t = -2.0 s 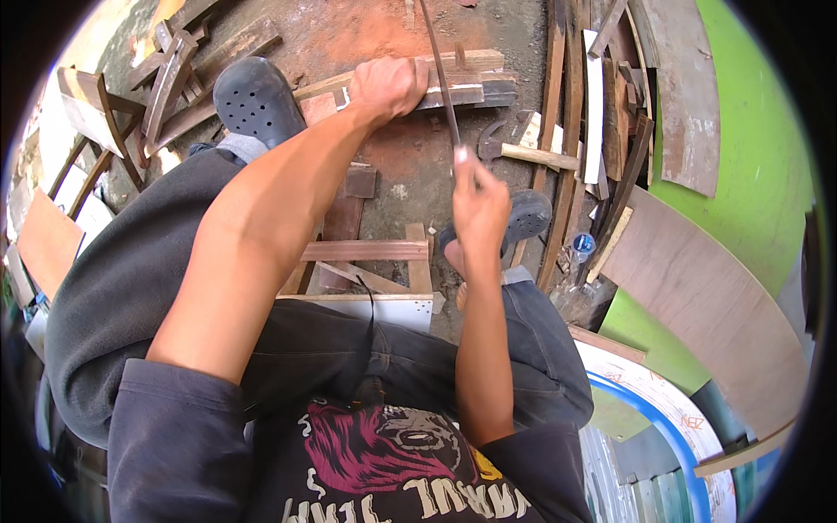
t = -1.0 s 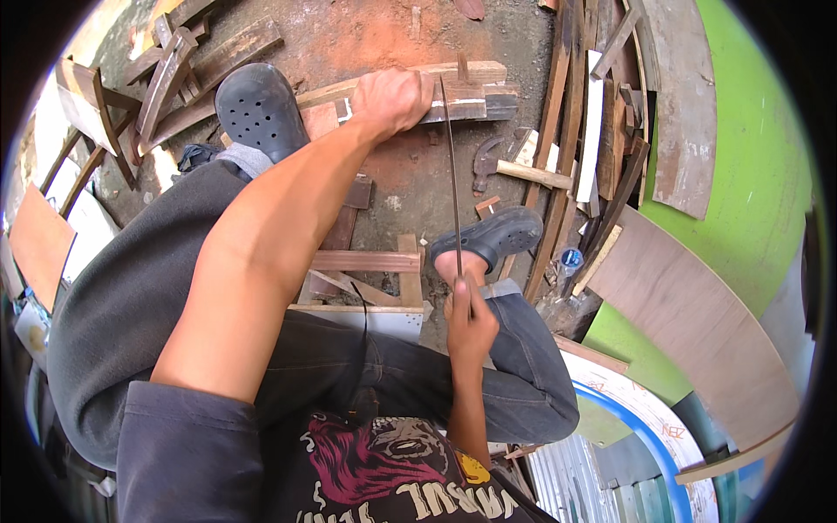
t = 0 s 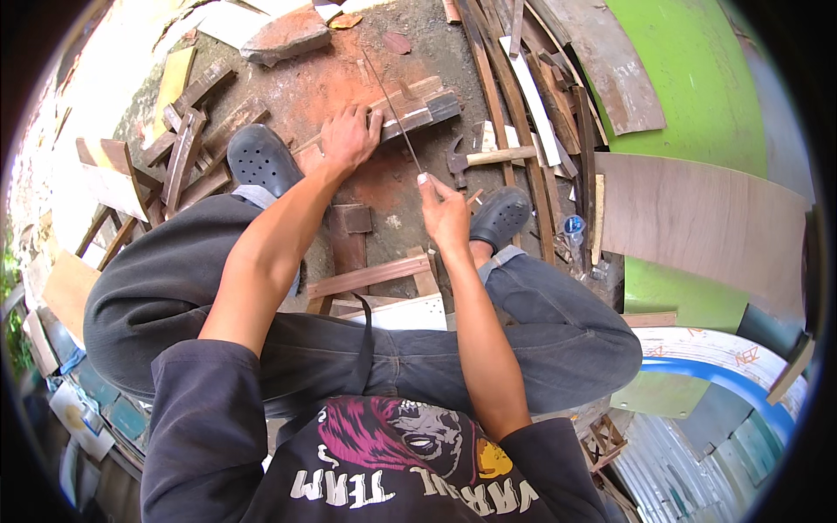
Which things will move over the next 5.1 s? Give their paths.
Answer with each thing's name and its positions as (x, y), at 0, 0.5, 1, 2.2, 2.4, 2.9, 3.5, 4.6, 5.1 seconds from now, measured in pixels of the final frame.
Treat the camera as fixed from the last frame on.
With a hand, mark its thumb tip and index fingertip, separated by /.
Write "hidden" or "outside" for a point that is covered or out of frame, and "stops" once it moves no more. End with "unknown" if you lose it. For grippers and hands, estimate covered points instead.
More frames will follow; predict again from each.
hand saw with wooden handle: (407, 141) (410, 146) (424, 178) (429, 200) (412, 136) (410, 141) (412, 158) (406, 143) (402, 127)
left hand: (380, 110)/(366, 115) (379, 109)/(364, 132) (377, 112)/(363, 132) (374, 111)/(363, 135) (374, 108)/(363, 133) (371, 106)/(360, 131) (365, 104)/(352, 126) stops
right hand: (422, 178)/(431, 178) (426, 200)/(435, 188) (445, 225)/(451, 214) (451, 242)/(455, 232) (438, 185)/(443, 181) (430, 185)/(438, 181) (436, 206)/(444, 199) (425, 188)/(434, 187) (419, 163)/(431, 164)

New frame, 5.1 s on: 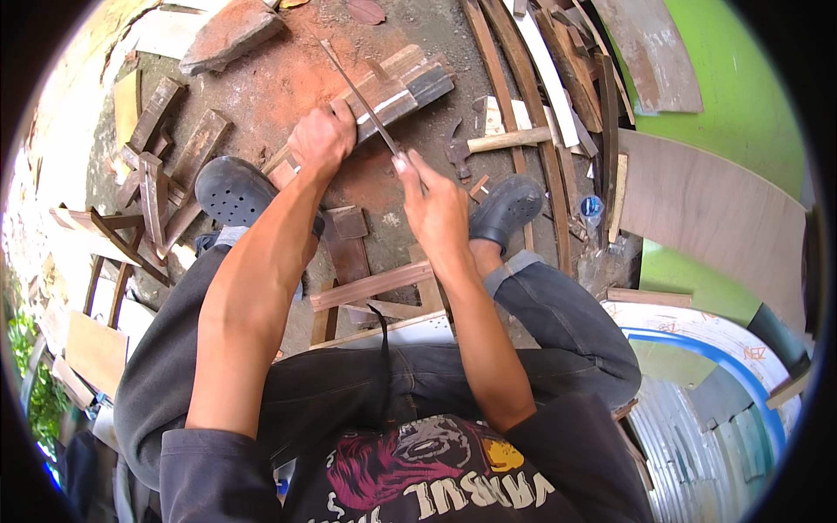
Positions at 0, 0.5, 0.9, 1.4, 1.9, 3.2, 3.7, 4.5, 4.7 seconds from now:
hand saw with wooden handle: (381, 128) (401, 158) (397, 129) (414, 167) (440, 203) (437, 202) (441, 206) (428, 181) (400, 131)
left hand: (338, 102)/(327, 126) (342, 98)/(335, 125) (352, 103)/(348, 130) stops
right hand: (406, 175)/(422, 165) (436, 215)/(445, 203) (432, 196)/(443, 186) (456, 230)/(465, 217) (473, 259)/(478, 244) (466, 254)/(476, 237) (469, 255)/(477, 242) (465, 249)/(474, 236) (443, 196)/(452, 186)

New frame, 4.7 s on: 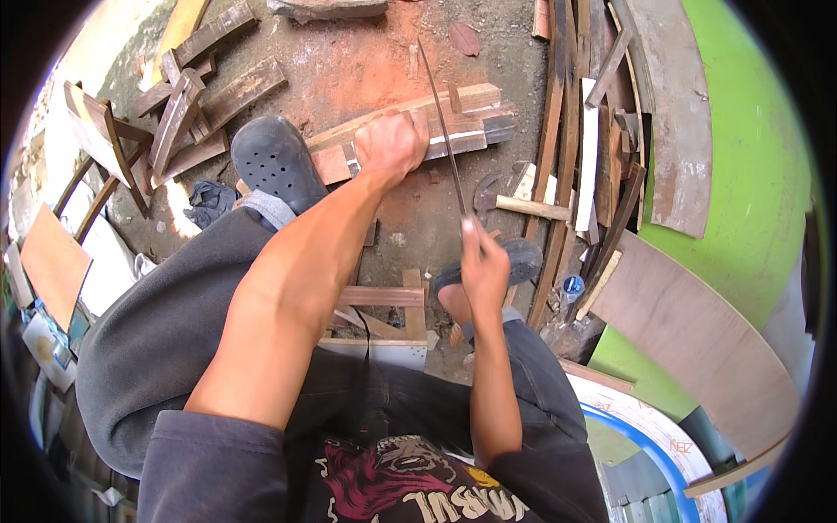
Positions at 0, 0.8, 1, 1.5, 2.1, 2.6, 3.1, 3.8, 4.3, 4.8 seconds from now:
hand saw with wooden handle: (454, 167) (470, 234) (455, 173) (453, 182) (468, 238) (467, 231) (459, 255) (521, 242) (612, 315) (524, 250)
notched brown wooden plank: (377, 150) (379, 152) (378, 151) (375, 152) (380, 151) (379, 150) (387, 151) (372, 169) (334, 176) (381, 155)
left hand: (417, 114)/(398, 138) (414, 117)/(396, 143) (421, 114)/(402, 140) (415, 105)/(398, 134) (418, 116)/(401, 142) (423, 110)/(404, 134) (455, 161)/(412, 128) (476, 193)/(421, 117) (414, 175)/(360, 110) (446, 189)/(439, 128)
right hand: (472, 243)/(478, 234) (483, 294)/(487, 284) (472, 245)/(477, 241) (470, 253)/(474, 245) (481, 289)/(482, 282) (481, 291)/(476, 292) (461, 314)/(472, 300) (493, 340)/(512, 313) (521, 385)/(508, 357) (490, 334)/(505, 309)

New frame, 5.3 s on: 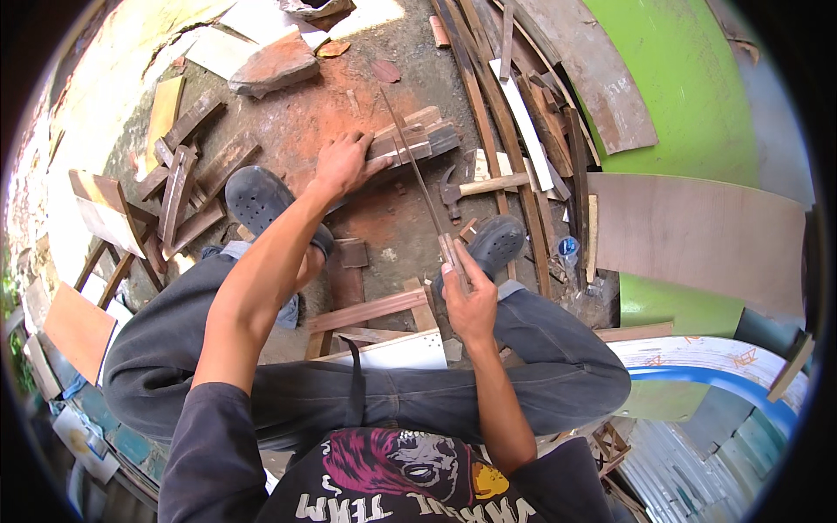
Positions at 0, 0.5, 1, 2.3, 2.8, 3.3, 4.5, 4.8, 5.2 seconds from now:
hand saw with wooden handle: (429, 203) (426, 213) (436, 218) (441, 222) (444, 221) (484, 208) (440, 218) (425, 199) (418, 181)
notched brown wooden plank: (343, 170) (346, 181) (346, 187) (344, 193) (347, 192) (357, 189) (346, 183) (344, 178) (337, 165)
left hand: (390, 166)/(372, 136) (384, 184)/(372, 147) (389, 190)/(376, 157) (393, 189)/(382, 151) (392, 192)/(385, 151) (404, 194)/(399, 152) (391, 173)/(374, 143) (388, 177)/(370, 136) (385, 164)/(369, 126)
right hand: (449, 267)/(457, 244) (451, 275)/(459, 253) (464, 280)/(468, 257) (467, 280)/(473, 256) (476, 295)/(485, 275) (492, 303)/(502, 285) (460, 272)/(467, 250) (447, 248)/(452, 226) (443, 230)/(445, 206)

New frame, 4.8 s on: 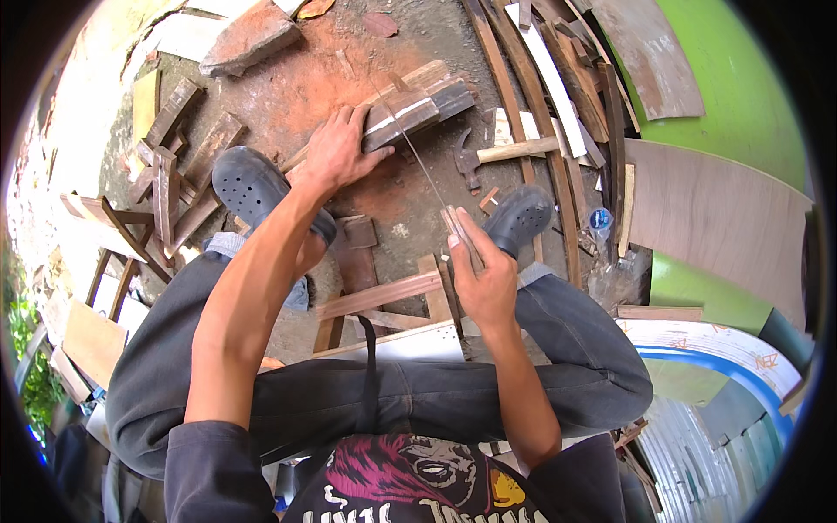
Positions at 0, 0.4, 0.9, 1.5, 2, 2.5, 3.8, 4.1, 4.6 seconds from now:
hand saw with wooden handle: (429, 180) (416, 165) (399, 138) (381, 143) (381, 147) (406, 176) (399, 140) (400, 155) (403, 147)
left hand: (389, 149)/(364, 102) (384, 134)/(363, 90) (386, 128)/(362, 100) (376, 132)/(358, 108) (383, 133)/(355, 114) (373, 134)/(354, 110) (367, 140)/(346, 111) stops
right hand: (458, 240)/(463, 212) (450, 226)/(453, 192) (430, 181)/(439, 148) (417, 199)/(425, 157) (418, 208)/(428, 168) (432, 250)/(443, 200) (412, 211)/(418, 170) (411, 224)/(416, 182) (413, 209)/(419, 173)

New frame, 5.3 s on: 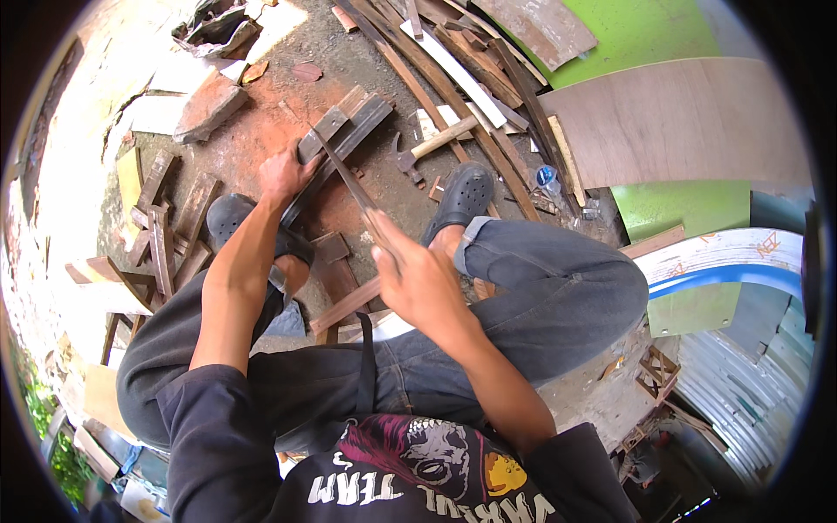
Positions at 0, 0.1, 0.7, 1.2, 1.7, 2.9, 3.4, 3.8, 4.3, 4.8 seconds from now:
hand saw with wooden handle: (358, 194) (394, 231) (434, 237) (395, 223) (379, 207) (385, 208) (370, 186) (363, 176) (340, 139) (370, 181)
right hand: (379, 250)/(380, 211) (426, 293)/(426, 250) (484, 320)/(487, 287) (439, 285)/(439, 251) (417, 258)/(416, 223) (419, 258)/(416, 224) (393, 223)/(388, 196) (376, 211)/(374, 183) (368, 199)/(364, 175) (379, 218)/(373, 194)

